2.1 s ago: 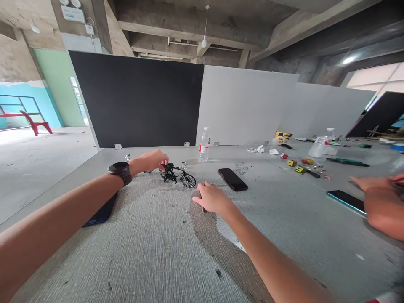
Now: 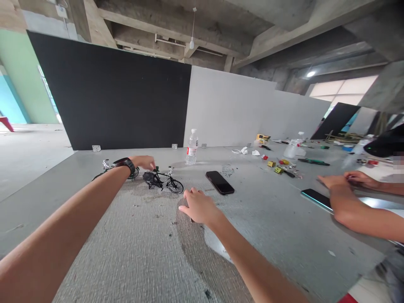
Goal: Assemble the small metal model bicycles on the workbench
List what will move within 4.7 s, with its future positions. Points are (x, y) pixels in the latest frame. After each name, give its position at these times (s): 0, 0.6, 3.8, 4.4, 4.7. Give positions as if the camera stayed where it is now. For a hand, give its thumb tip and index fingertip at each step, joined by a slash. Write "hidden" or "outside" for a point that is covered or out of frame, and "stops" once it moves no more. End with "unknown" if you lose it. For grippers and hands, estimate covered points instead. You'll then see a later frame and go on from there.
green model bicycle: (117, 171) (117, 171) (106, 174) (121, 210) (124, 220)
small green pannier bag: hidden (149, 203) (172, 213) stops
left hand: (157, 169)/(158, 168) (147, 208)/(145, 216) (78, 176)/(83, 179) (100, 210)/(102, 212) (107, 218)/(106, 222)
right hand: (182, 207)/(186, 201) (140, 210)/(133, 196) (109, 200)/(111, 193) (171, 215)/(158, 219) (166, 198)/(163, 203)

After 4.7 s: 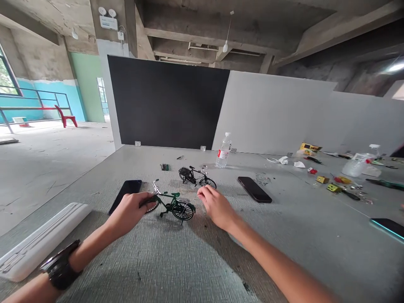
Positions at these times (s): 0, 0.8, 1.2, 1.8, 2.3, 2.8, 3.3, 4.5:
green model bicycle: (169, 206) (170, 209) (170, 216) (171, 219) (173, 214) (175, 214) (176, 207) (177, 203)
left hand: (157, 201)/(154, 205) (160, 209)/(160, 217) (166, 215)/(168, 225) (169, 217)/(169, 229) (167, 220)/(171, 223) (167, 217)/(169, 223) (163, 218)/(165, 218) (160, 211)/(162, 214)
right hand: (202, 195)/(198, 199) (181, 216)/(174, 217) (174, 219)/(167, 219) (172, 223)/(165, 225) (183, 212)/(174, 212) (185, 210)/(177, 207) (190, 204)/(188, 194) (148, 256)/(154, 224)

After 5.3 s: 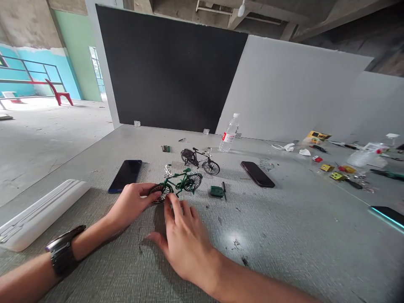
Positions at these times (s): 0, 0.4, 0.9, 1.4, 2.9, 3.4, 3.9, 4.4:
left hand: (162, 192)/(159, 200) (162, 194)/(162, 195) (163, 195)/(162, 193) (163, 197)/(163, 193) (159, 192)/(160, 182) (156, 184)/(159, 181) (160, 192)/(160, 184) (160, 189)/(161, 176)
right hand: (148, 234)/(164, 200) (145, 239)/(166, 200) (144, 239)/(165, 203) (146, 235)/(165, 204) (191, 185)/(190, 182) (193, 185)/(191, 180) (218, 162)/(218, 158) (210, 164)/(211, 167)

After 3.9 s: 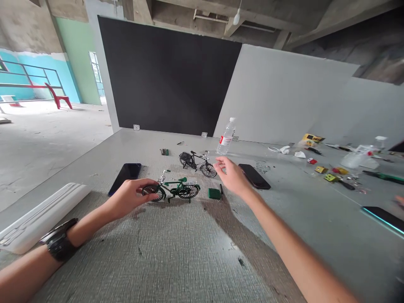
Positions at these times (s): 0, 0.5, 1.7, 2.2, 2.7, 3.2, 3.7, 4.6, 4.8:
green model bicycle: (171, 189) (171, 190) (166, 183) (162, 181) (158, 178) stops
black model bicycle: (198, 163) (199, 163) (217, 193) (188, 220) (169, 211) (175, 200) (181, 211) (163, 208) (164, 208)
left hand: (159, 194)/(158, 186) (158, 191)/(160, 179) (156, 177)/(155, 176) (191, 212)/(195, 182) (182, 198)/(184, 196) (180, 199)/(180, 197) (185, 213)/(193, 198) (175, 194)/(175, 199) (173, 195)/(175, 196)
right hand: (215, 164)/(215, 160) (207, 167)/(208, 169) (230, 203)/(221, 202) (202, 228)/(195, 227) (196, 187)/(186, 182) (193, 199)/(188, 185) (198, 208)/(195, 190) (186, 186)/(179, 181) (187, 179)/(188, 175)

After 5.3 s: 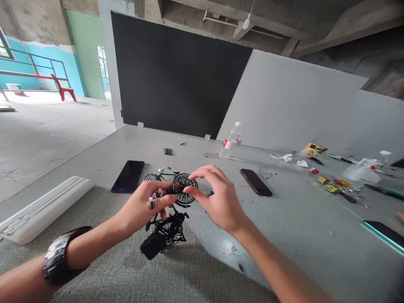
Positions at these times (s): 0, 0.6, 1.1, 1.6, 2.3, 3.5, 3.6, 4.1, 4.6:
black model bicycle: (169, 215) (169, 217) (169, 220) (169, 221) (163, 216) (169, 224) (170, 224) (184, 205) (184, 167)
left hand: (180, 195)/(181, 194) (177, 194)/(177, 193) (178, 196)/(178, 196) (177, 195)/(178, 196) (170, 191)/(166, 187) (184, 215)/(183, 194) (184, 215)/(183, 195) (169, 230)/(173, 197) (172, 181)/(171, 167)
right hand: (189, 185)/(192, 180) (191, 185)/(189, 183) (186, 189)/(188, 185) (192, 185)/(189, 186) (186, 201)/(185, 195) (190, 219)/(190, 198) (190, 219)/(190, 199) (203, 201)/(202, 185) (207, 166)/(208, 160)

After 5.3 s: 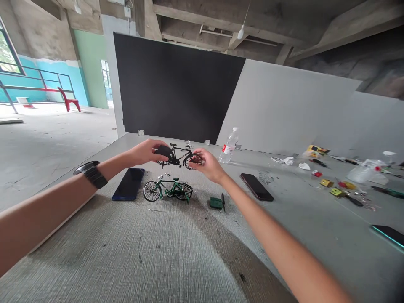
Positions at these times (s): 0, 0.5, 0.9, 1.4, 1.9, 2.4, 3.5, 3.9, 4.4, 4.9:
green model bicycle: (168, 189) (168, 189) (168, 189) (168, 189) (168, 189) (168, 189) (168, 190) (169, 192) (171, 194) (173, 196)
left hand: (170, 159)/(171, 151) (167, 160)/(168, 153) (168, 160)/(168, 153) (168, 161)/(166, 152) (167, 160)/(165, 151) (164, 155)/(160, 149) (164, 185)/(160, 177) (164, 185)/(161, 181) (163, 188)/(162, 188) (161, 193)/(162, 191)
right hand: (189, 163)/(193, 155) (182, 164)/(183, 157) (181, 163)/(182, 157) (180, 164)/(182, 157) (181, 164)/(182, 157) (180, 165)/(181, 157) (146, 265)/(145, 235) (141, 273)/(135, 263) (159, 240)/(157, 238) (160, 224)/(155, 215)

